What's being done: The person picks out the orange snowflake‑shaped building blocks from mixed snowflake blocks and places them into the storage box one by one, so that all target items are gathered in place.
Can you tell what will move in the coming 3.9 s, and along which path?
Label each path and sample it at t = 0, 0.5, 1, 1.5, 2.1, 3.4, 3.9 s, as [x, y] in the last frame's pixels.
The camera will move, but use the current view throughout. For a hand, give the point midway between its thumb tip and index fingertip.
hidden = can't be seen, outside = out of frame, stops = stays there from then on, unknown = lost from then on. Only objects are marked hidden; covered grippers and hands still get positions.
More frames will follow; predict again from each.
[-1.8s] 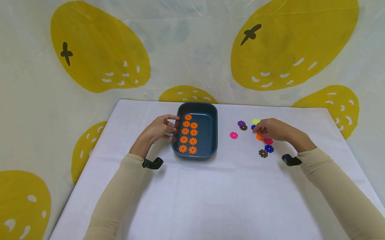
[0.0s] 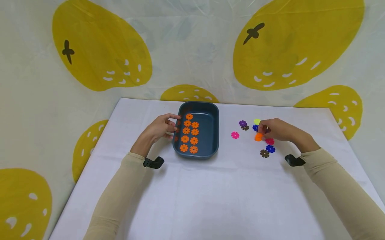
orange snowflake block: [259, 137] [256, 136] [253, 136] [245, 131] [238, 129] [217, 123] [208, 120]
right hand: [266, 137] [264, 138] [261, 138] [254, 135] [245, 132] [221, 124] [212, 122]

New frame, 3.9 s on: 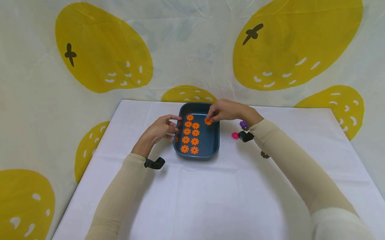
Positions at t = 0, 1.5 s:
orange snowflake block: [208, 121] [197, 118]
right hand: [212, 122] [201, 120]

